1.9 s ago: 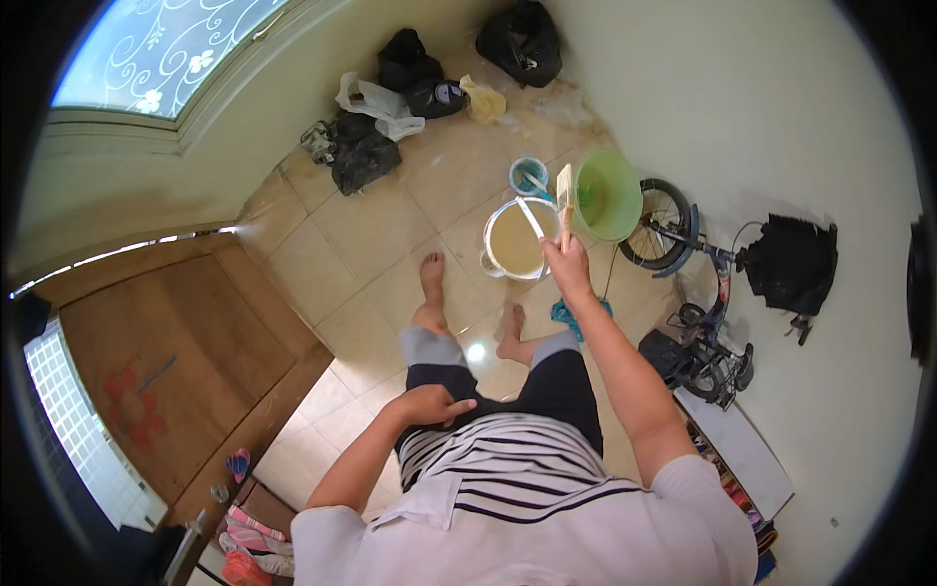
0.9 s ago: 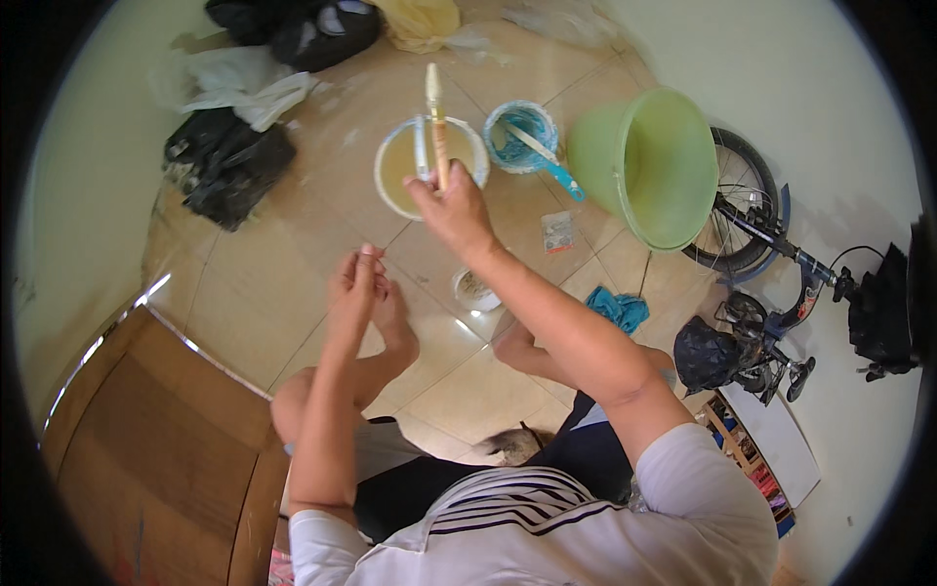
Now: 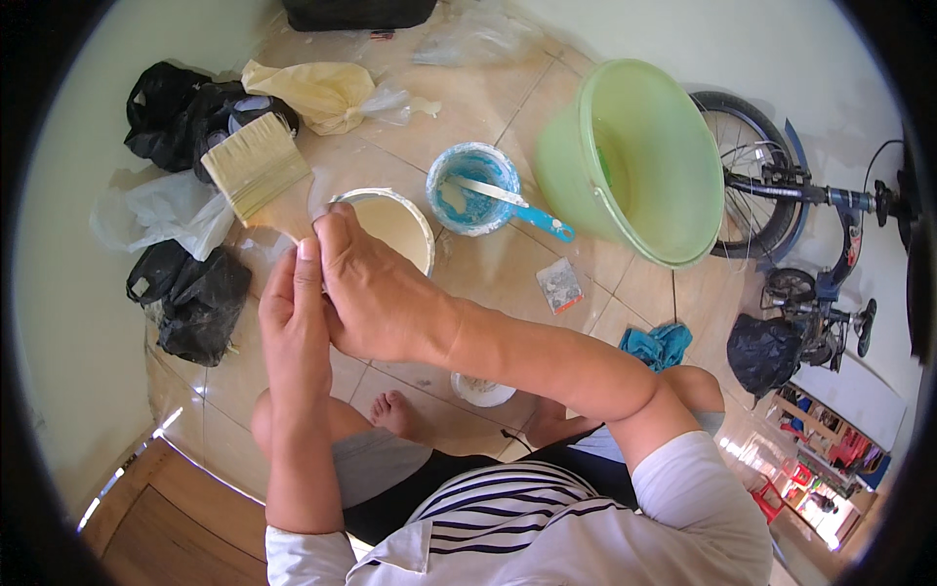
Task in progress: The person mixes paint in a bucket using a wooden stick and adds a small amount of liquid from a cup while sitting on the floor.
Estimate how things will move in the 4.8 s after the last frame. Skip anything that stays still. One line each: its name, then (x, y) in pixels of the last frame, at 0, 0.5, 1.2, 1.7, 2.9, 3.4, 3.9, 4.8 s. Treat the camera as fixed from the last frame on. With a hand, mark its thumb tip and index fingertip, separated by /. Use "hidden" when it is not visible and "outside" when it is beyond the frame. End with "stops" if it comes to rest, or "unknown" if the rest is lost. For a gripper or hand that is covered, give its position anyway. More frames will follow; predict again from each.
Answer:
wooden paintbrush with red tip: (278, 202) (218, 236) (245, 233) (244, 216) (241, 209) (244, 208) stops
paint-coated wooden stirring stick: (486, 190) (468, 184) (487, 188) (504, 177) (421, 244) (424, 237) (436, 221) (429, 235)
left hand: (304, 247)/(329, 234) (230, 257)/(253, 239) (252, 243)/(270, 238) (248, 227)/(269, 225) (214, 204)/(229, 196) (216, 202)/(234, 194) (218, 200)/(237, 193) (223, 198)/(243, 193)
right hand: (313, 293)/(324, 236) (481, 185)/(495, 165) (511, 198)/(511, 188) (521, 177)/(522, 167) (384, 269)/(389, 264) (397, 248)/(395, 242) (398, 238)/(404, 232) (405, 247)/(405, 238)

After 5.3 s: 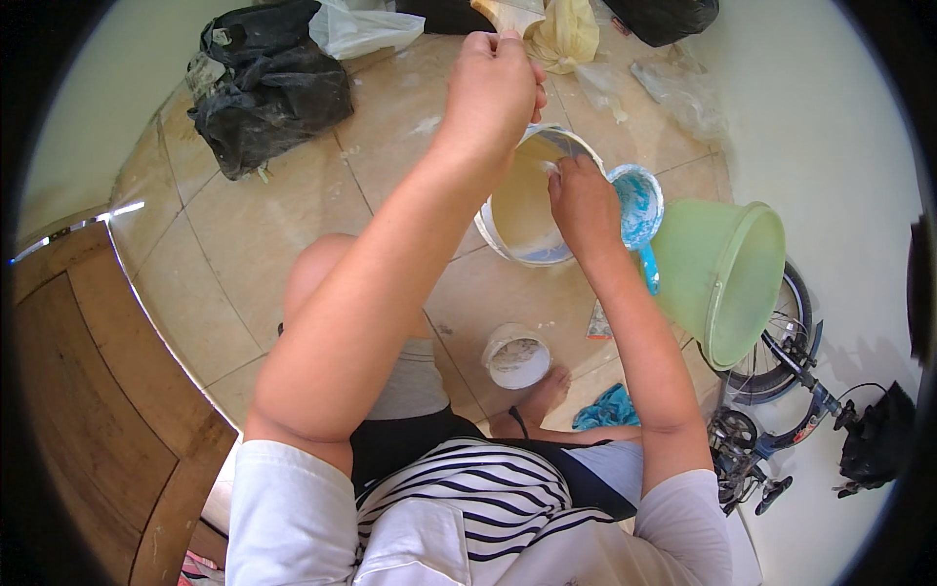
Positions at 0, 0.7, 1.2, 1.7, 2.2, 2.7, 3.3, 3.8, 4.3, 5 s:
wooden paintbrush with red tip: (507, 18) (499, 18) (507, 21) (516, 23) (515, 21) (516, 24) (525, 30) (531, 33) (529, 45) (501, 55)
paint-coated wooden stirring stick: (549, 167) (559, 183) (558, 185) (568, 188) (563, 202) (561, 172) (552, 176) (556, 174) (553, 172) (573, 176)
left hand: (519, 40)/(528, 58) (498, 33)/(513, 54) (503, 38)/(514, 58) (516, 40)/(520, 57) (521, 41)/(522, 56) (524, 42)/(525, 56) (530, 48)/(530, 65) (539, 54)/(537, 66) (529, 68)/(529, 82) (500, 75)/(490, 88)
right hand: (557, 174)/(562, 175) (568, 198)/(573, 201) (568, 207)/(567, 204) (567, 200)/(573, 203) (566, 212)/(567, 216) (567, 187)/(567, 190) (561, 188)/(564, 194) (558, 184)/(560, 182) (557, 194)/(557, 195) (585, 199)/(582, 195)

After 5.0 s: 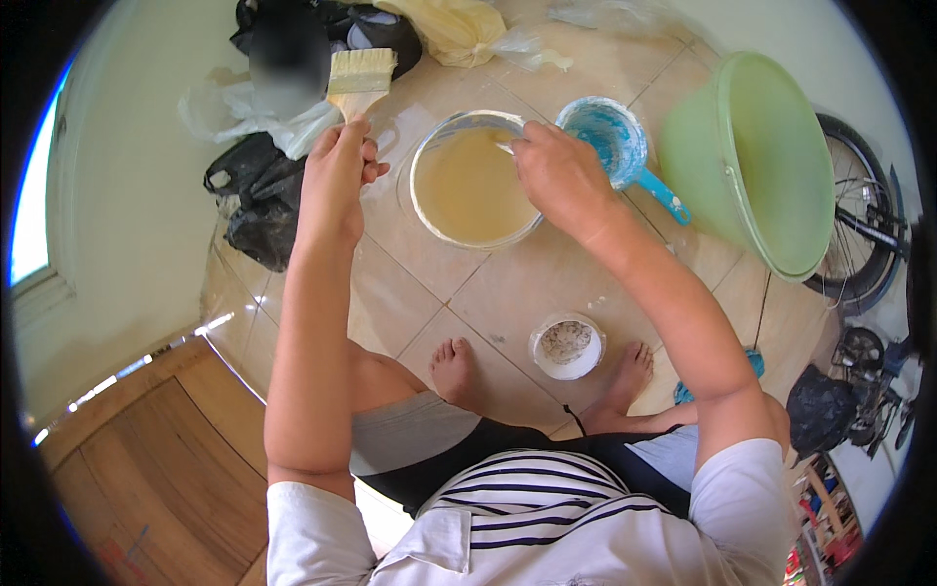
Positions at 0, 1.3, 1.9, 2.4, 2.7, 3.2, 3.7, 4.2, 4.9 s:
paint-coated wooden stirring stick: (505, 148) hidden (502, 158) (509, 162) (520, 155) (465, 196) (481, 171) (497, 145) (465, 202)
right hand: (528, 162)/(528, 160) (510, 172)/(510, 172) (514, 161)/(520, 157) (532, 155)/(541, 153) (534, 156)/(540, 157) (475, 193)/(479, 192) (495, 170)/(497, 169) (505, 164)/(507, 166) (483, 199)/(484, 199)

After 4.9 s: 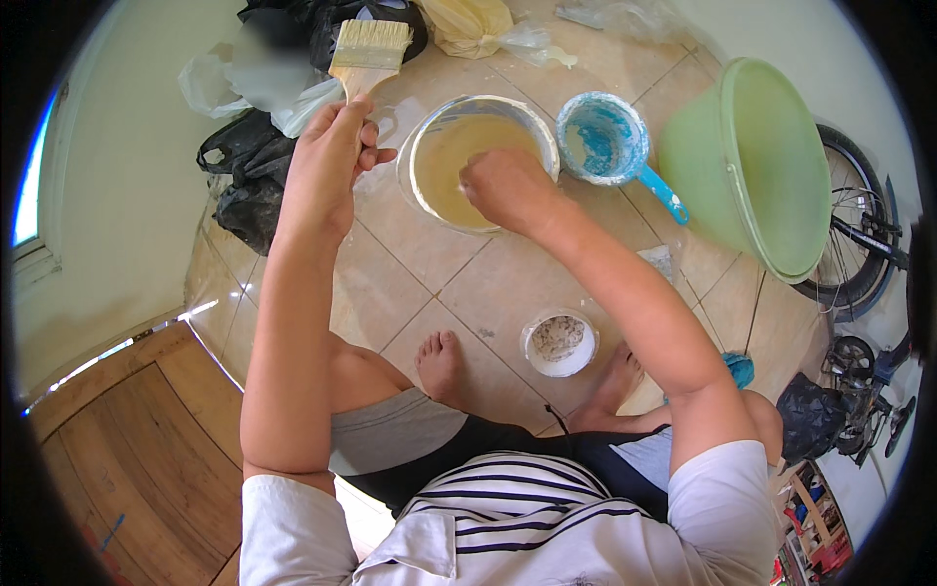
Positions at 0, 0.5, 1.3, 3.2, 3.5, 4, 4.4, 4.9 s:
wooden paintbrush with red tip: (362, 78) (365, 79) (370, 71) (364, 67) (350, 63) stops
paint-coated wooden stirring stick: (463, 188) (463, 190) (500, 151) hidden hidden hidden hidden hidden
small green plastic cup: hidden hidden hidden (700, 170) (717, 157) (739, 148) (752, 162) (755, 152)
left hand: (366, 99)/(379, 107) (371, 101)/(379, 110) (376, 97)/(387, 107) (359, 92)/(368, 98) (343, 94)/(356, 97) (344, 95)/(359, 100) (348, 94)/(364, 100) (348, 95)/(366, 97)
right hand: (481, 185)/(481, 186) (485, 188)/(484, 189) (515, 151)/(522, 150) (709, 175)/(708, 163) (729, 175)/(727, 160) (738, 157)/(750, 149) (750, 164)/(762, 157) (755, 160)/(767, 151)

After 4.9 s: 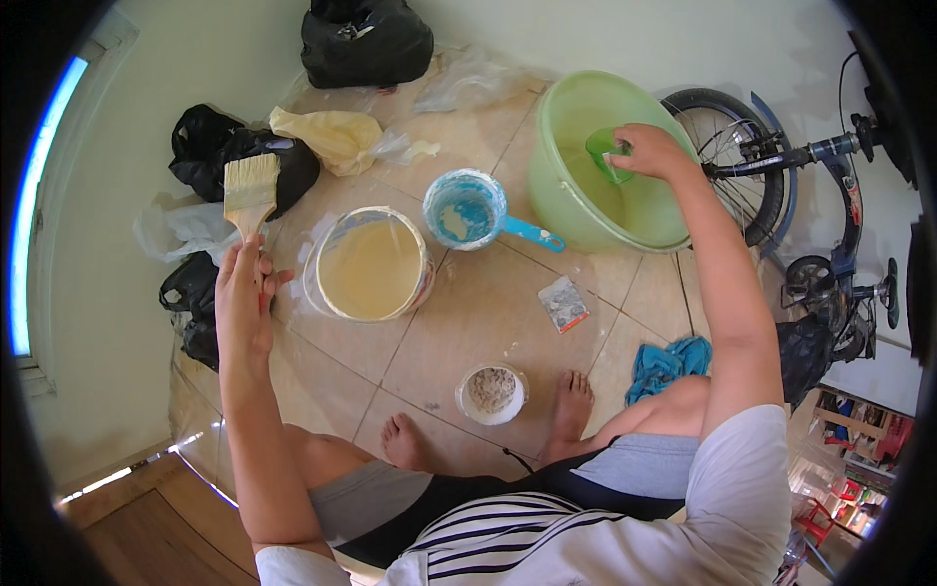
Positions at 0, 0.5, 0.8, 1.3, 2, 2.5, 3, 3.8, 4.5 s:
small green plastic cup: (611, 154) (600, 74) (453, 128) (372, 251) (378, 256) (371, 240) (562, 70) hidden hidden
right hand: (611, 161)/(623, 147) (614, 87)/(633, 75) (485, 145)/(494, 113) (396, 265)/(389, 235) (396, 269)/(388, 243) (391, 249)/(394, 219) (576, 66)/(603, 69) (617, 171)/(628, 165) (400, 223)/(388, 215)

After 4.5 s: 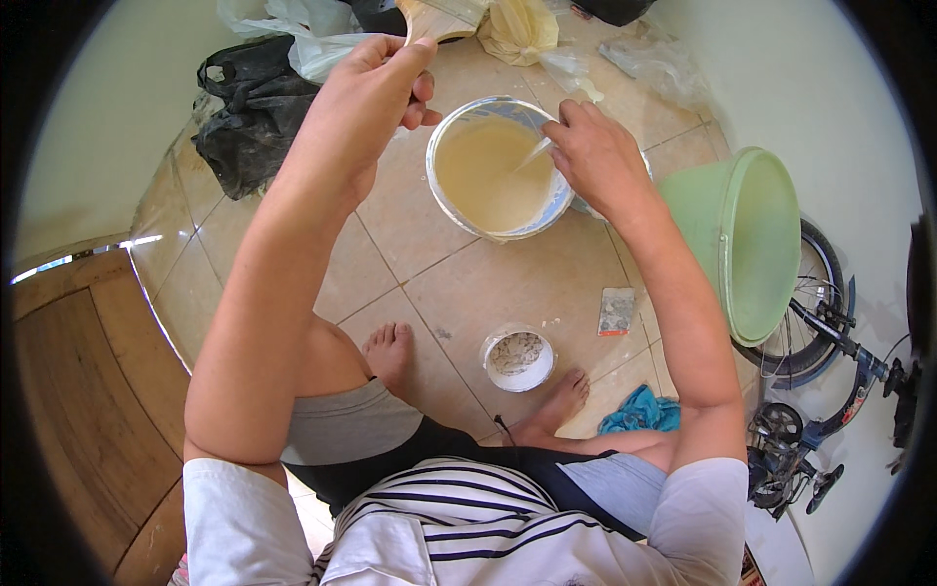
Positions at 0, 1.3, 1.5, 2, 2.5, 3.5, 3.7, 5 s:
paint-coated wooden stirring stick: (533, 154) (503, 183) (518, 191) (527, 155) (498, 183) (498, 166) (526, 157) (496, 167)
right hand: (561, 149)/(554, 132) (506, 188)/(516, 187) (522, 184)/(531, 184) (530, 165)/(536, 162) (516, 179)/(521, 180) (515, 169)/(515, 164) (543, 150)/(544, 143) (501, 174)/(505, 169)

